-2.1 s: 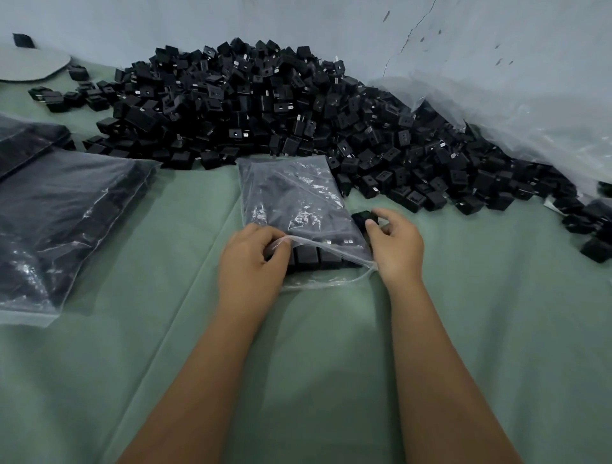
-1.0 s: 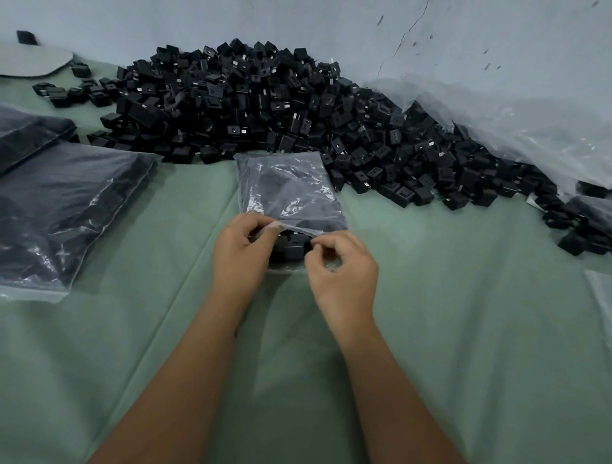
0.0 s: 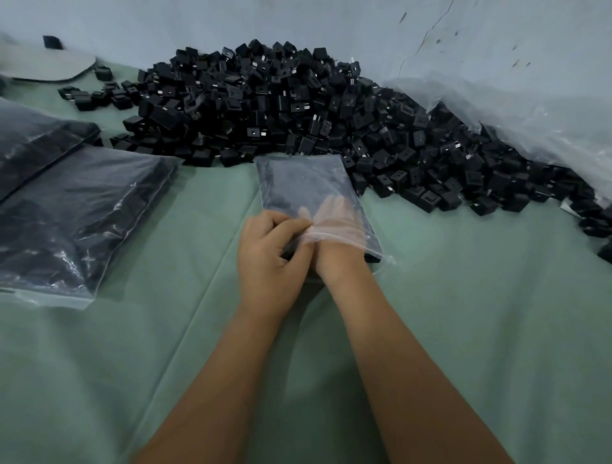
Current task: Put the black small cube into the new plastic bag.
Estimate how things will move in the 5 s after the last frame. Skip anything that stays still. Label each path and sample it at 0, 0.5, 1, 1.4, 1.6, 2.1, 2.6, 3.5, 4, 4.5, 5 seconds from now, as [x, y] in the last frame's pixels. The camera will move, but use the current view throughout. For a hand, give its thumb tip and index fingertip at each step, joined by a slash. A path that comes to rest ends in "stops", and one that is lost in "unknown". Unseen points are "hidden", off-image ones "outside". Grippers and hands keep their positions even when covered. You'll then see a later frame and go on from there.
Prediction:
black cube charger: hidden hidden hidden hidden hidden [400, 211] [401, 231] [342, 255] [328, 249] hidden hidden
left hand: [304, 234]/[306, 223] [305, 230]/[307, 225] [302, 234]/[307, 237] [300, 235]/[303, 246] [300, 233]/[300, 246] [297, 234]/[297, 247] [298, 236]/[304, 247] [310, 240]/[313, 232] [309, 235]/[313, 229] stops
right hand: [303, 213]/[322, 211] [294, 206]/[306, 181] [380, 192]/[366, 196] [341, 149]/[344, 130] [344, 165]/[346, 152] [396, 210]/[395, 191] [384, 231]/[403, 213] [351, 254]/[348, 261] [321, 271]/[328, 248] [300, 227]/[321, 229] [304, 187]/[336, 170]

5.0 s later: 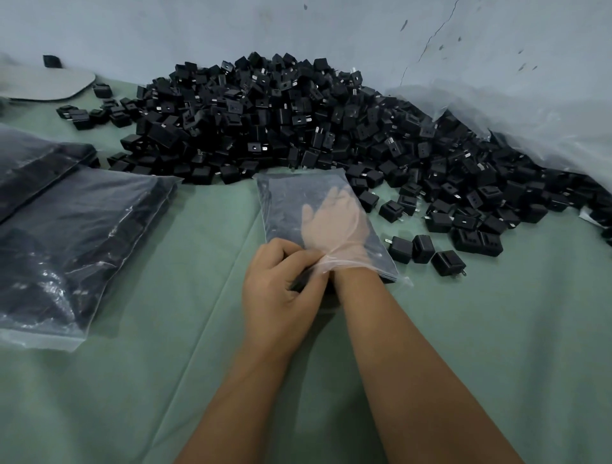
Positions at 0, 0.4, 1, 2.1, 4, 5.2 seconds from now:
clear zip plastic bag: [318, 228] [322, 231] [324, 238] [323, 235] stops
black cube charger: [401, 250] [401, 250] [404, 254] [338, 278] hidden hidden
black cube charger: [447, 263] [447, 263] [447, 263] [447, 263] [447, 263] [316, 291]
left hand: [323, 258]/[324, 252] [317, 260]/[321, 250] [315, 259]/[322, 259] [309, 253]/[313, 255] [307, 258]/[311, 246] [301, 252]/[307, 254]
right hand: [308, 204]/[342, 185] [314, 259]/[319, 272] [406, 259]/[410, 228] [333, 274]/[338, 278] [321, 260]/[311, 256] [318, 308]/[316, 273]

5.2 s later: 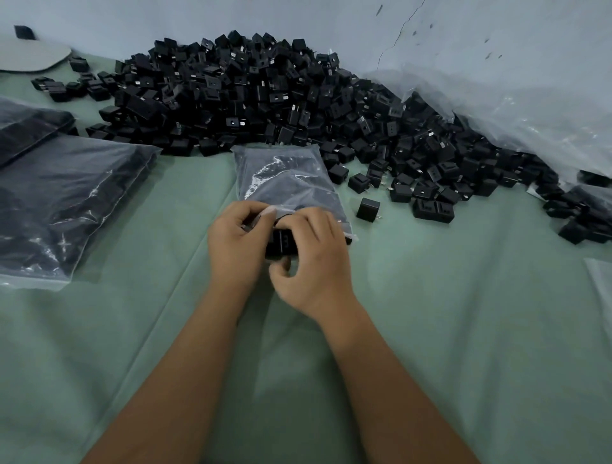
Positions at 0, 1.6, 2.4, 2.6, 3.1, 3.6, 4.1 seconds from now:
black cube charger: [368, 209] [368, 209] [368, 209] [368, 211] [367, 214] [377, 219] [372, 206]
right hand: [283, 256]/[282, 227] [265, 191]/[271, 163] [280, 225]/[268, 218] [336, 203]/[327, 198] [368, 222]/[360, 206] [370, 223]/[377, 207] [362, 205]/[377, 189]

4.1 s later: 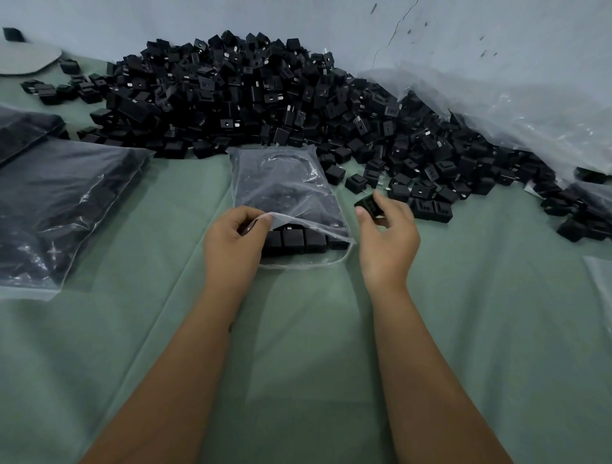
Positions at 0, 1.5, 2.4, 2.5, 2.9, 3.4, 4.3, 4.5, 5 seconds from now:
black cube charger: [370, 208] [285, 231] hidden hidden hidden hidden hidden hidden hidden
black cube charger: [424, 209] [424, 209] [424, 209] [424, 209] [424, 209] [424, 209] [394, 204] [388, 203] [354, 215]
left hand: [266, 216]/[272, 221] [268, 212]/[271, 213] [279, 218]/[278, 215] [279, 217]/[279, 216] [280, 217]/[280, 216] [277, 217]/[280, 215] [259, 214]/[264, 226] stops
right hand: [360, 207]/[374, 190] [264, 257]/[260, 249] [277, 209]/[301, 182] [275, 188]/[306, 167] [272, 190]/[289, 169] [276, 195]/[290, 191] [406, 204]/[433, 178] [387, 213]/[395, 190] [348, 212]/[358, 205]

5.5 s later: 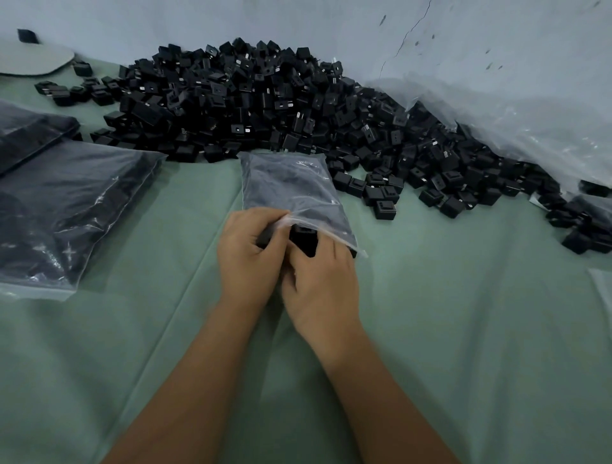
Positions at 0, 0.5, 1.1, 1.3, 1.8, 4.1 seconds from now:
left hand: [285, 218]/[290, 213] [287, 222]/[293, 217] [294, 219]/[297, 220] [292, 221]/[296, 219] [290, 222]/[294, 222] [292, 224]/[295, 226]
right hand: [287, 260]/[283, 233] [285, 227]/[268, 228] [284, 188]/[299, 178] [283, 189]/[296, 177] [283, 237]/[273, 229] [289, 193]/[317, 176]

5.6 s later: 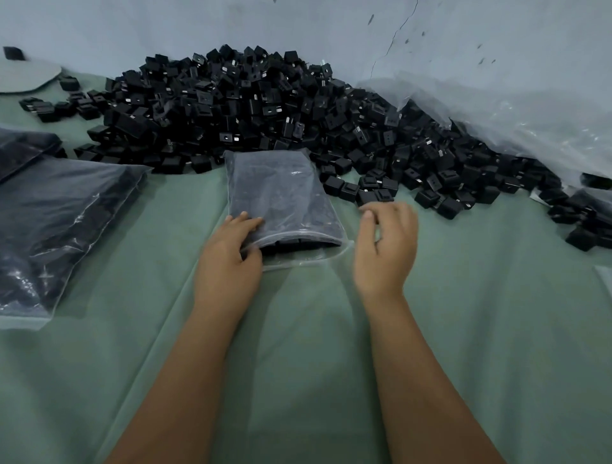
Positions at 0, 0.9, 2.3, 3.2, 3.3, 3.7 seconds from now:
black cube charger: hidden [372, 210] [269, 281] [274, 256] [273, 258] [270, 254]
left hand: [250, 247]/[257, 215] [268, 240]/[268, 211] [253, 234]/[258, 217] [259, 231]/[264, 218] stops
right hand: [373, 213]/[362, 210] [361, 215]/[381, 207] [272, 295]/[265, 266] [272, 264]/[260, 243] [276, 264]/[262, 244] [273, 270]/[271, 232]

